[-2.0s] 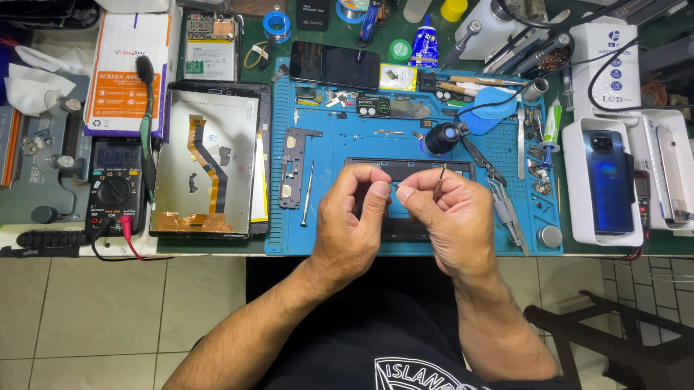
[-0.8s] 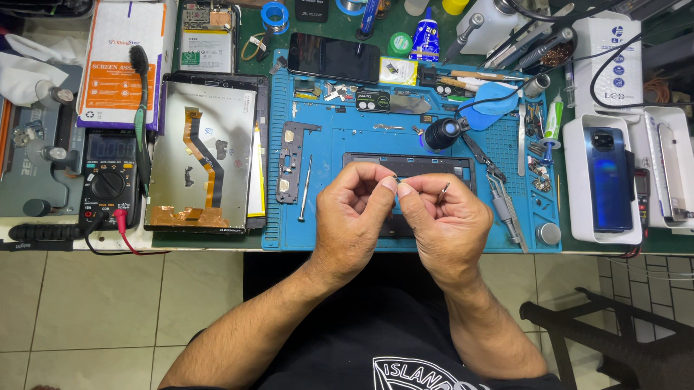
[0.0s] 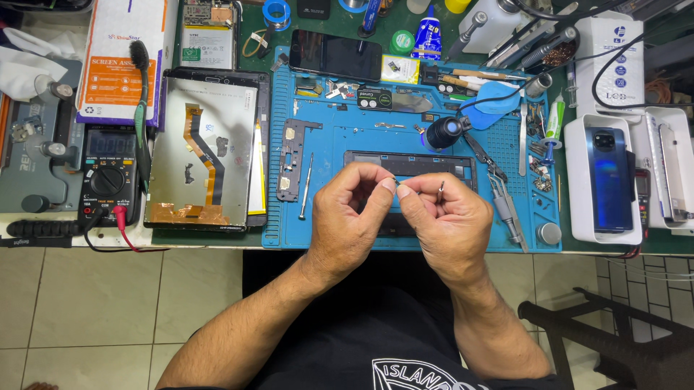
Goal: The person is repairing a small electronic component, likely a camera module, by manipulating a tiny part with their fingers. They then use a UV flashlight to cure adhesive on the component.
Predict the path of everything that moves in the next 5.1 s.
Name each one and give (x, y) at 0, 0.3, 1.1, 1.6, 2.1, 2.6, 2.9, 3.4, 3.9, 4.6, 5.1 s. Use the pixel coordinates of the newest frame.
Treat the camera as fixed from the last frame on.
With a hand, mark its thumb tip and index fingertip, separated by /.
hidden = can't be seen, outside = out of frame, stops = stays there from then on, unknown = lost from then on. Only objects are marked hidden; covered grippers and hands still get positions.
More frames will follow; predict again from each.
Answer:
left hand: (391, 181)/(392, 181) (390, 183)/(390, 186) (388, 185)/(388, 190) (388, 188)/(386, 193) (386, 188)/(384, 193) (386, 189)/(383, 196) (383, 188)/(383, 196) (379, 190)/(384, 185) (382, 191)/(384, 190) (377, 183)/(381, 183) (379, 187)/(379, 186)

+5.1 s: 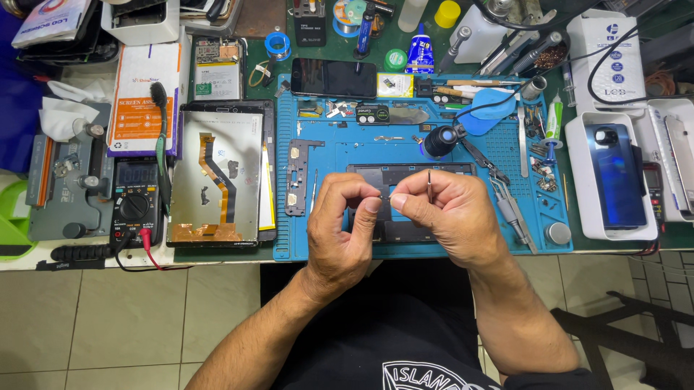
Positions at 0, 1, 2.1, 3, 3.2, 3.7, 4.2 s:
tiny dark electronic component: (387, 196) (388, 213) (389, 209) (391, 193) stops
thin metal precision tool with dark tip: (429, 187) (423, 194) (423, 180) (411, 191) (410, 190) (407, 189) (403, 190)
left hand: (375, 196)/(376, 194) (377, 205)/(390, 218) (386, 204)/(395, 210) (385, 189)/(397, 193) stops
right hand: (392, 201)/(395, 197) (392, 211)/(391, 214) (393, 204)/(388, 204) (418, 190)/(409, 194) (417, 193)/(409, 194) (411, 192)/(410, 187) (408, 193)/(406, 185)

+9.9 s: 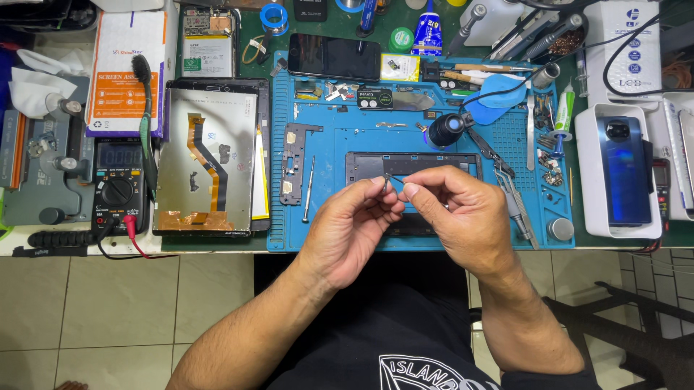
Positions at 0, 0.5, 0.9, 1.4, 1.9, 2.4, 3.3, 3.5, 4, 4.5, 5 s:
thin metal precision tool with dark tip: (402, 182) (422, 162) (435, 179) (436, 178) (435, 177) (436, 177) (436, 179) (436, 179) (433, 177) (431, 180) (448, 174)
right hand: (407, 183)/(406, 179) (425, 168)/(415, 167) (400, 184)/(402, 183) (397, 181)/(399, 182) (397, 181)/(398, 182) (400, 181)/(400, 178) (400, 183)/(402, 182) (399, 182)/(401, 181) (399, 180)/(398, 182) (397, 177)/(395, 184) (427, 174)/(414, 186)

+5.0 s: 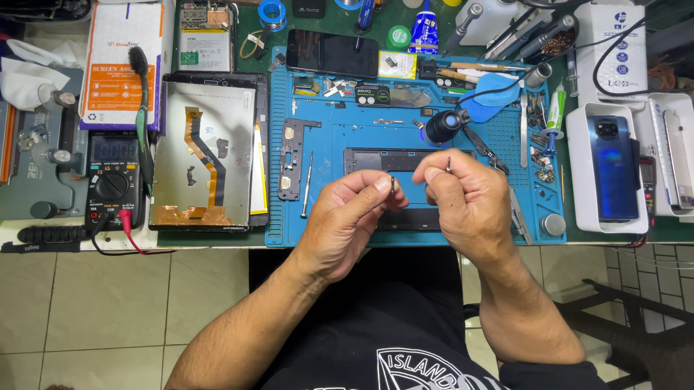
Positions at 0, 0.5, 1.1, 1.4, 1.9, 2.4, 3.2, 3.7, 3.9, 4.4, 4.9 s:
tiny dark electronic component: (393, 184) (399, 186) (399, 187) (400, 188) (399, 188) (398, 188) (400, 194) (399, 195) (395, 196) (397, 202) (400, 207)
thin metal precision tool with dark tip: (448, 168) (442, 171) (442, 175) (442, 174) (439, 173) (438, 173) (438, 177) (438, 177) (442, 170) (440, 179) (439, 185)
left hand: (385, 180)/(396, 183) (392, 181)/(401, 185) (394, 183)/(401, 186) (394, 184)/(402, 188) (392, 182)/(402, 186) (392, 183)/(400, 186) (394, 190)/(401, 194) (393, 189)/(402, 195) (390, 187)/(400, 193) (392, 197)/(399, 203) (394, 201)/(400, 207)
right hand: (427, 169)/(414, 181) (402, 175)/(402, 173) (403, 182)/(404, 178) (404, 181)/(404, 180) (403, 179)/(403, 179) (401, 176)/(400, 179) (405, 187)/(402, 188) (408, 184)/(402, 187) (413, 177)/(405, 177) (399, 194)/(393, 196) (408, 200)/(404, 201)

